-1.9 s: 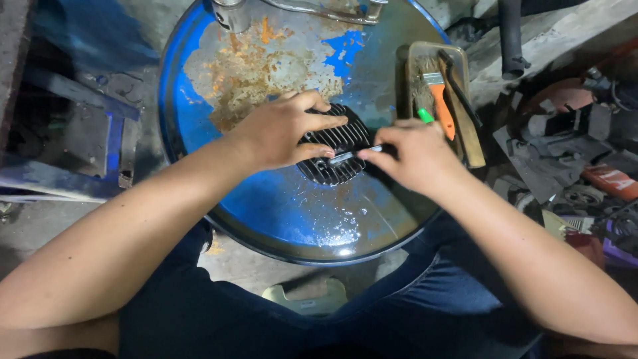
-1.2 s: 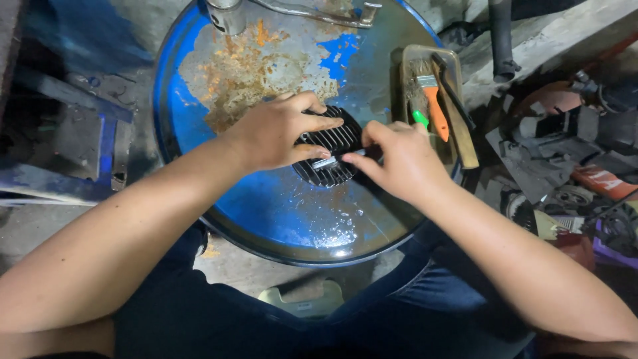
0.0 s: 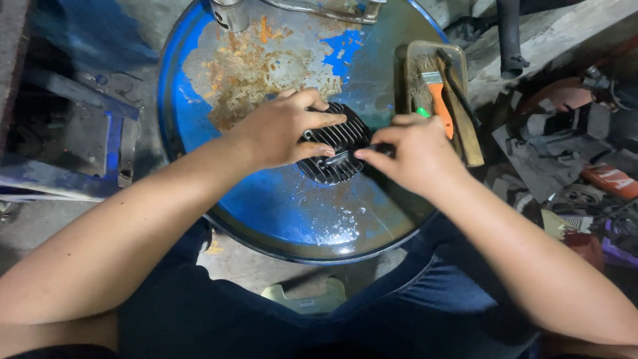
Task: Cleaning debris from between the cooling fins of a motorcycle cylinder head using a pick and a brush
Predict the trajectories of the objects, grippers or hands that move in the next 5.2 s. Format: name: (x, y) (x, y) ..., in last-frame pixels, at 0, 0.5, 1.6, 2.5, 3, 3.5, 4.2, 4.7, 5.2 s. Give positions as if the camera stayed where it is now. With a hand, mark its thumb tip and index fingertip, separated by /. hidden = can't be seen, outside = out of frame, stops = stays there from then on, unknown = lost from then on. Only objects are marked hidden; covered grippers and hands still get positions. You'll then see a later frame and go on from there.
flat dark metal pick: (369, 151) (366, 151) (366, 149) (366, 149) (367, 146) (378, 140) (370, 141) (367, 146) hidden
right hand: (361, 156)/(376, 152) (359, 159)/(372, 150) (366, 156)/(379, 148) (368, 155)/(379, 149) (372, 151)/(384, 141) (387, 142)/(397, 134) (380, 138)/(384, 135) (382, 133)/(386, 147) (396, 128)/(397, 148)

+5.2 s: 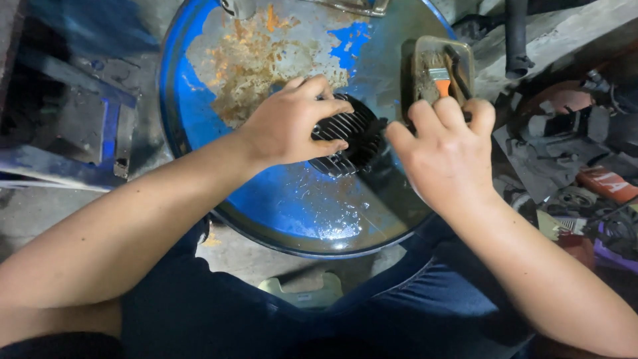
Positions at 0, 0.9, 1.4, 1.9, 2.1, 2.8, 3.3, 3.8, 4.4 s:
flat dark metal pick: hidden hidden (383, 137) (388, 122) (404, 115) (407, 105) (390, 115) (391, 117) (397, 111)
right hand: (406, 122)/(406, 143) (409, 120)/(403, 138) (400, 115)/(400, 130) (400, 119)/(398, 98) (410, 103)/(407, 90) (404, 85)/(398, 111) (381, 102)/(386, 118) (385, 99)/(392, 115) (394, 99)/(390, 113)

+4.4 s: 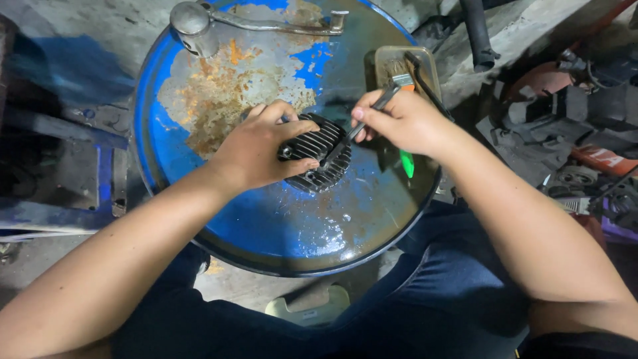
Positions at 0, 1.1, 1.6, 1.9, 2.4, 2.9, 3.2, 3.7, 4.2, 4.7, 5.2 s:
flat dark metal pick: (361, 124) (351, 122) (359, 111) (357, 113) (356, 120) (357, 118) (354, 121) (355, 119) stops
right hand: (355, 112)/(354, 126) (338, 109)/(343, 131) (349, 100)/(343, 103) (349, 102)/(342, 103) (347, 108)/(338, 108) (346, 109)/(338, 107) (343, 110)/(336, 108) (350, 99)/(344, 100) (351, 99)/(347, 104) (350, 99)/(341, 110) (351, 100)/(343, 109)

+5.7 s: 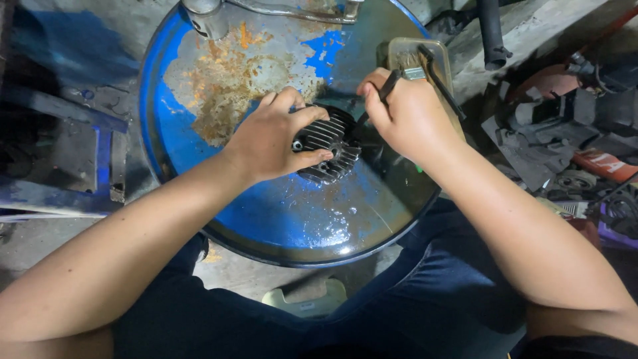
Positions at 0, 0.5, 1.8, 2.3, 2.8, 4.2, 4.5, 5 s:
flat dark metal pick: (373, 106) (375, 106) (370, 110) (374, 111) (373, 112) (378, 115) (376, 126) (374, 155)
right hand: (368, 86)/(362, 93) (362, 92)/(356, 96) (360, 96)/(355, 102) (368, 92)/(363, 97) (366, 95)/(356, 98) (365, 104)/(362, 110) (363, 126)/(363, 125) (355, 161)/(347, 163)

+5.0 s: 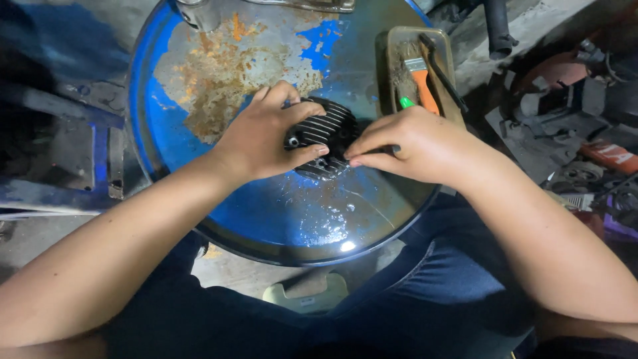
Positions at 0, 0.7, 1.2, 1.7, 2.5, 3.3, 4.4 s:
flat dark metal pick: (371, 152) (367, 149) (356, 166) (350, 162) (372, 118) (372, 125) (369, 138)
right hand: (352, 159)/(344, 160) (350, 151)/(350, 152) (341, 166)/(351, 163) (343, 163)/(353, 161) (359, 127)/(353, 134) (355, 130)/(353, 141) (351, 145)/(347, 144)

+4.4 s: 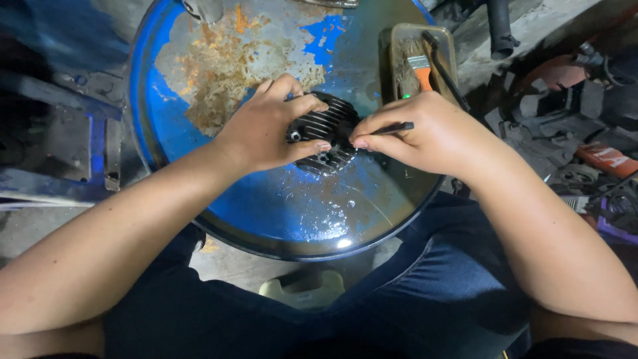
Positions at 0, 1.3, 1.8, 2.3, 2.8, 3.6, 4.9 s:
flat dark metal pick: (374, 133) (377, 114) (381, 107) (385, 110) (381, 121) (380, 126) (384, 123)
right hand: (355, 139)/(352, 138) (368, 113)/(362, 122) (368, 103)/(359, 113) (374, 100)/(361, 98) (370, 112)/(361, 122) (373, 115)/(361, 127) (369, 111)/(350, 120)

